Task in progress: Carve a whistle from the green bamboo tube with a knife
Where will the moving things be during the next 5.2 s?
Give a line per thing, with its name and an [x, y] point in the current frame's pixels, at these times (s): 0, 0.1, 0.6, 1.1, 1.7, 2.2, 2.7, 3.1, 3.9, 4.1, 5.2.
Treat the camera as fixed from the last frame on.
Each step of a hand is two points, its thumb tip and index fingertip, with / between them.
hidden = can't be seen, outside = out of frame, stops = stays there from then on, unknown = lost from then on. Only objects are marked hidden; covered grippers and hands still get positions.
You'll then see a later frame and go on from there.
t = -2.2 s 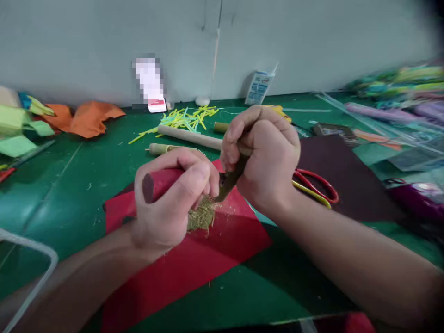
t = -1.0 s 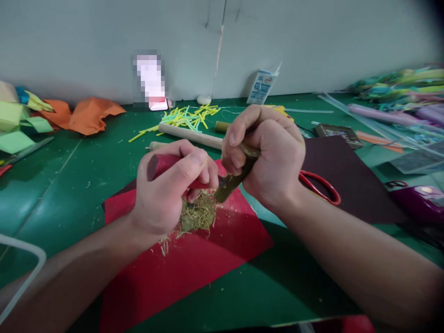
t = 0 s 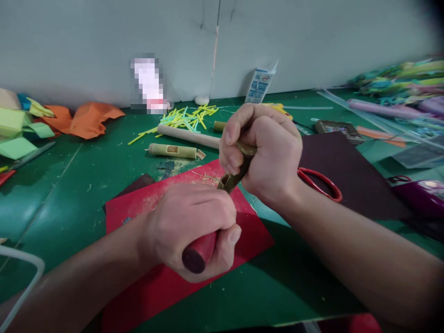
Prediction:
red-handled carving knife: [204, 246] [201, 242] [190, 230] [174, 173] [173, 178] [183, 174] [185, 186] [185, 196] [191, 193] [190, 193] [195, 200]
left hand: [235, 226]/[237, 251] [233, 223]/[232, 248] [225, 222]/[223, 247] [212, 171]/[204, 197] [183, 150]/[184, 182] [182, 166]/[188, 162] [188, 194]/[195, 181] [197, 207]/[203, 192] [199, 197]/[205, 190] [198, 197]/[204, 189] [212, 198]/[212, 193]
right hand: [237, 113]/[240, 139] [236, 118]/[241, 140] [231, 134]/[240, 149] [232, 136]/[243, 151] [231, 136]/[241, 151] [235, 144]/[244, 152] [234, 139]/[246, 152] [232, 135]/[241, 151] [231, 137]/[245, 150] [234, 133]/[244, 150] [245, 122]/[251, 134]

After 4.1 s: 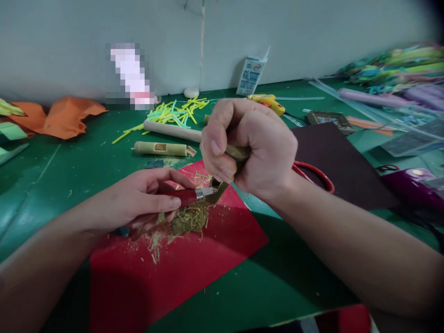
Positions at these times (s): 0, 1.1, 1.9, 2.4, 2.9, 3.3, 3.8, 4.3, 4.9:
red-handled carving knife: [178, 196] [182, 203] [168, 185] [170, 187] [162, 169] [158, 179] [135, 203] [138, 190] [135, 196]
left hand: [185, 200]/[194, 190] [201, 201]/[202, 194] [185, 189]/[182, 170] [185, 191]/[188, 174] [168, 159]/[172, 154] [159, 173]/[176, 179] [175, 193]/[191, 211] [178, 193]/[187, 210] [183, 187]/[193, 207]
right hand: [220, 128]/[231, 148] [233, 115]/[240, 129] [235, 112]/[247, 125] [233, 115]/[244, 125] [232, 121]/[238, 129] [225, 114]/[230, 129] [224, 125]/[230, 136] [222, 125]/[222, 136] [218, 132]/[223, 143]

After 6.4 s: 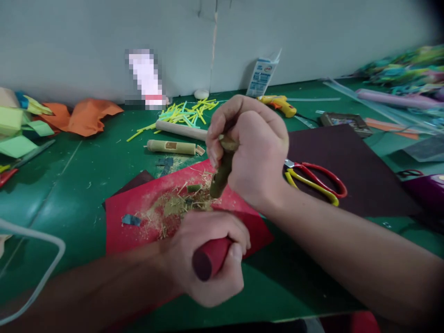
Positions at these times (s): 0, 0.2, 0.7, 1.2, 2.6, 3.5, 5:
red-handled carving knife: [214, 254] [163, 244] [151, 204] [158, 213] [147, 220] [154, 209] [163, 174]
green bamboo tube with notch: [223, 170] [230, 164] [227, 165] [228, 167] [224, 169] [225, 168] [223, 172]
left hand: [238, 238]/[250, 257] [215, 222]/[224, 238] [185, 187]/[199, 197] [194, 194]/[208, 199] [194, 202]/[201, 220] [192, 196]/[202, 210] [169, 159]/[180, 173]
right hand: [231, 122]/[233, 134] [237, 111]/[237, 124] [230, 124]/[222, 133] [231, 122]/[229, 132] [224, 115]/[228, 133] [226, 109]/[228, 129] [224, 109]/[227, 133]

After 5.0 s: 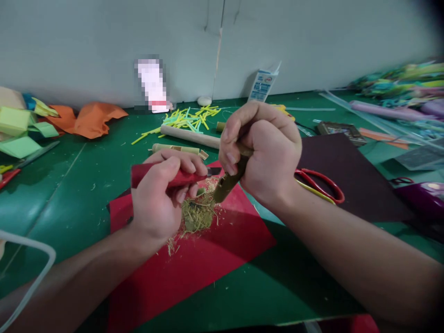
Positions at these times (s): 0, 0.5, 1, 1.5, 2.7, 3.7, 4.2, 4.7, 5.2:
red-handled carving knife: [176, 176] [178, 204] [187, 222] [167, 196] [167, 191] [186, 207] [194, 210] [187, 197] [199, 187]
green bamboo tube with notch: [234, 175] [236, 172] [237, 171] [236, 173] [234, 174] [236, 171] [236, 170] [233, 172] [252, 179]
left hand: [183, 162]/[192, 175] [216, 190]/[228, 209] [221, 213]/[233, 223] [197, 182]/[206, 196] [200, 191]/[205, 205] [194, 214]/[211, 198] [204, 216]/[212, 198] [196, 204]/[208, 181] [195, 194]/[207, 180]
right hand: [236, 117]/[239, 139] [233, 119]/[237, 140] [235, 118]/[238, 139] [234, 121]/[238, 139] [230, 143]/[238, 152] [224, 144]/[241, 155] [231, 142]/[241, 147] [252, 129]/[264, 129] [251, 115]/[259, 110]

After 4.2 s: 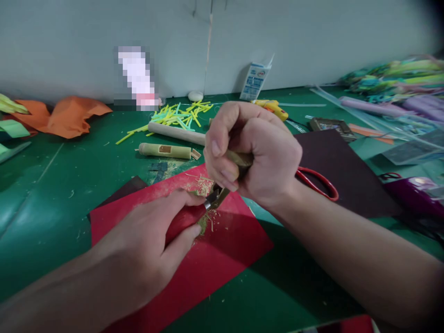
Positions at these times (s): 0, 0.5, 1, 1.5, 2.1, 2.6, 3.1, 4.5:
red-handled carving knife: [185, 218] [176, 205] [188, 194] [200, 198] [172, 192] [184, 202] [184, 194] [175, 195]
green bamboo tube with notch: [230, 177] [227, 177] [248, 183] [251, 176] [253, 180] [251, 182] [253, 180] [251, 184]
left hand: [196, 225]/[204, 204] [185, 212]/[199, 186] [184, 202]/[197, 186] [182, 213]/[202, 184] [187, 214]/[209, 199] [197, 218]/[207, 207] [202, 198]/[198, 178] [184, 187]/[176, 183]
right hand: [223, 142]/[235, 150] [247, 126]/[262, 126] [245, 109]/[255, 103] [235, 112]/[225, 112] [227, 125]/[221, 132] [228, 124]/[225, 129] [233, 124]/[230, 128] [233, 128]/[232, 144]

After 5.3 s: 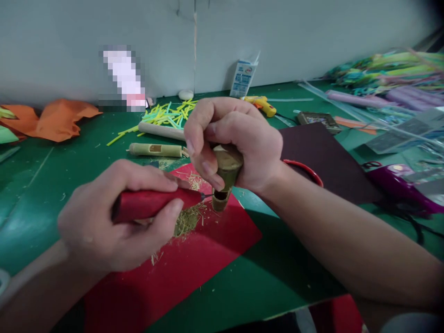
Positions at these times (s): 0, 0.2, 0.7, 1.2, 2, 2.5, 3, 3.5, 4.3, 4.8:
red-handled carving knife: [158, 202] [159, 189] [160, 219] [157, 190] [167, 223] [156, 234] [168, 216] [166, 217] [171, 219] [177, 218]
green bamboo tube with notch: [225, 174] [223, 176] [226, 174] [219, 181] [219, 178] [214, 179] [220, 172] [222, 171] [217, 170] [213, 172]
left hand: [174, 198]/[170, 187] [169, 179]/[161, 178] [174, 220]/[174, 206] [167, 176]/[160, 177] [170, 226]/[193, 204] [172, 220]/[191, 201] [170, 223]/[190, 190] [171, 223]/[184, 196] [175, 226]/[190, 195] [180, 223]/[196, 196]
right hand: [204, 127]/[211, 147] [204, 129]/[211, 153] [208, 133]/[210, 150] [200, 130]/[205, 155] [207, 137]/[204, 147] [203, 134]/[200, 150] [216, 124]/[212, 152] [223, 133]/[218, 151] [204, 131]/[222, 159] [201, 115]/[216, 153]

